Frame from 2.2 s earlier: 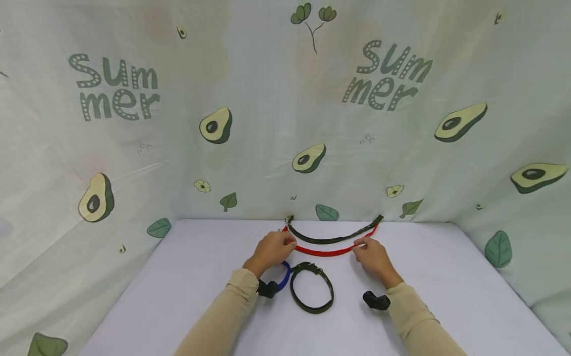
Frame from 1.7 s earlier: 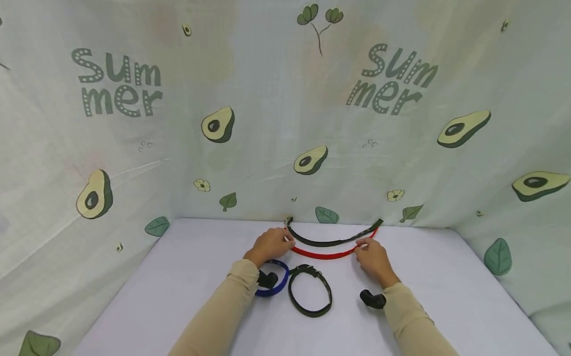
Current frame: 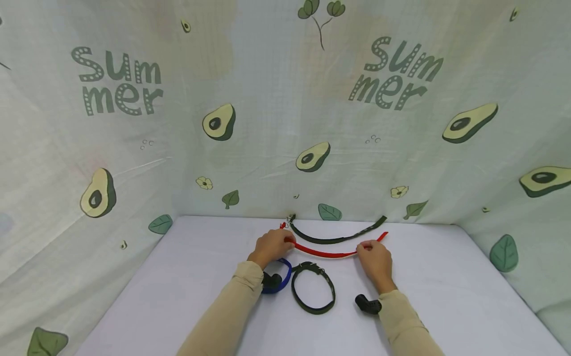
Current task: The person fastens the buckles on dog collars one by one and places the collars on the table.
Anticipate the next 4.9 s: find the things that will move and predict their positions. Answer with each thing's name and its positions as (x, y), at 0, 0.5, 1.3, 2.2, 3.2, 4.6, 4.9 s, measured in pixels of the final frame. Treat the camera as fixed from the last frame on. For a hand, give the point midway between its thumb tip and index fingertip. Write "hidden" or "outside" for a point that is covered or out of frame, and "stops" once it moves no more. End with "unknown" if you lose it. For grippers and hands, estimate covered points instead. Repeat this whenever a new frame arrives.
red dog collar: (331, 255) (331, 257) (332, 259) (329, 278) (320, 302) (318, 318) (319, 314)
left hand: (295, 249) (298, 246) (297, 244) (292, 241) (292, 244) (308, 249) (308, 252)
right hand: (365, 249) (365, 247) (369, 248) (368, 246) (344, 254) (323, 267) (324, 266)

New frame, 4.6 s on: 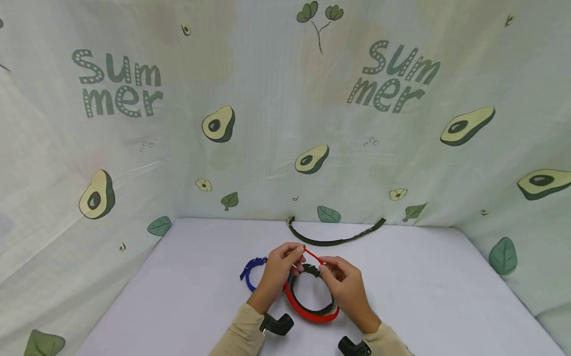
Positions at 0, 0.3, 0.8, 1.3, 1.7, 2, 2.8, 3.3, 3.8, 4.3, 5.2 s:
red dog collar: (316, 319) (317, 316) (317, 316) (321, 309) (323, 310) (325, 311) (323, 307) (324, 311) (323, 308) (324, 308) (321, 304)
left hand: (306, 251) (306, 254) (307, 253) (318, 261) (317, 252) (320, 253) (304, 244) (328, 263) (327, 259) stops
right hand: (321, 269) (322, 268) (323, 264) (321, 265) (323, 260) (322, 262) (327, 268) (329, 264) (332, 255) (338, 250) (335, 249)

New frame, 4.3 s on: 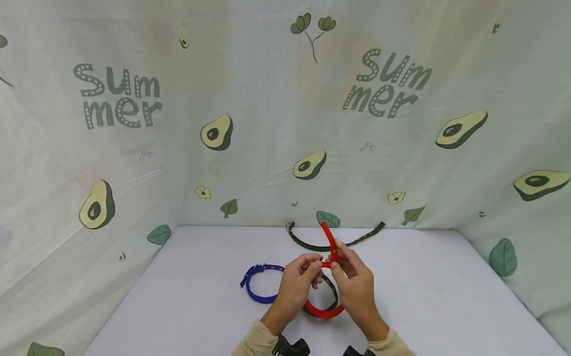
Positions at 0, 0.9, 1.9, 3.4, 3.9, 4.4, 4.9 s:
red dog collar: (324, 313) (321, 309) (316, 306) stops

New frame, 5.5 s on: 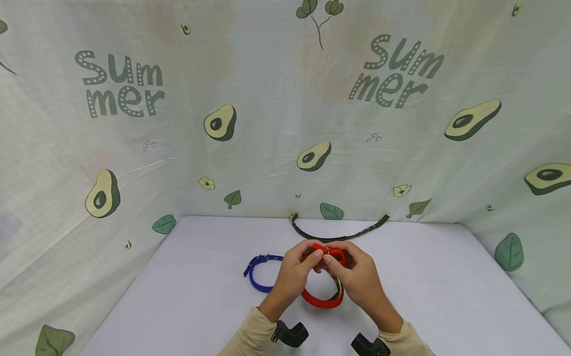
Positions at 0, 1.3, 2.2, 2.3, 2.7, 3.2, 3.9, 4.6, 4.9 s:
right hand: (328, 255) (333, 254) (343, 248) (342, 247) (339, 246) (333, 251) (330, 255) stops

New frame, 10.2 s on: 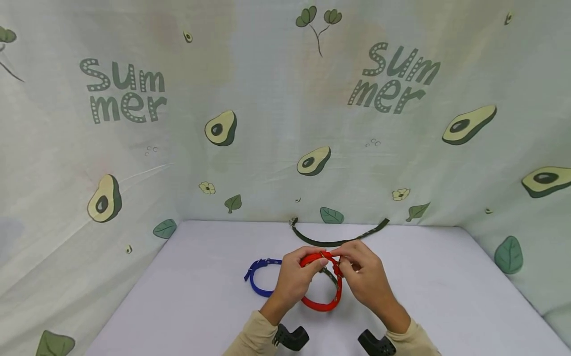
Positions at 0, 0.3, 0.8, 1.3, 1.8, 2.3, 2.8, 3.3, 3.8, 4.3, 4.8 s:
red dog collar: (320, 308) (320, 307) (320, 307) (319, 306) (319, 306) (319, 306) (321, 307) (325, 311) (332, 313) (335, 318) (340, 316)

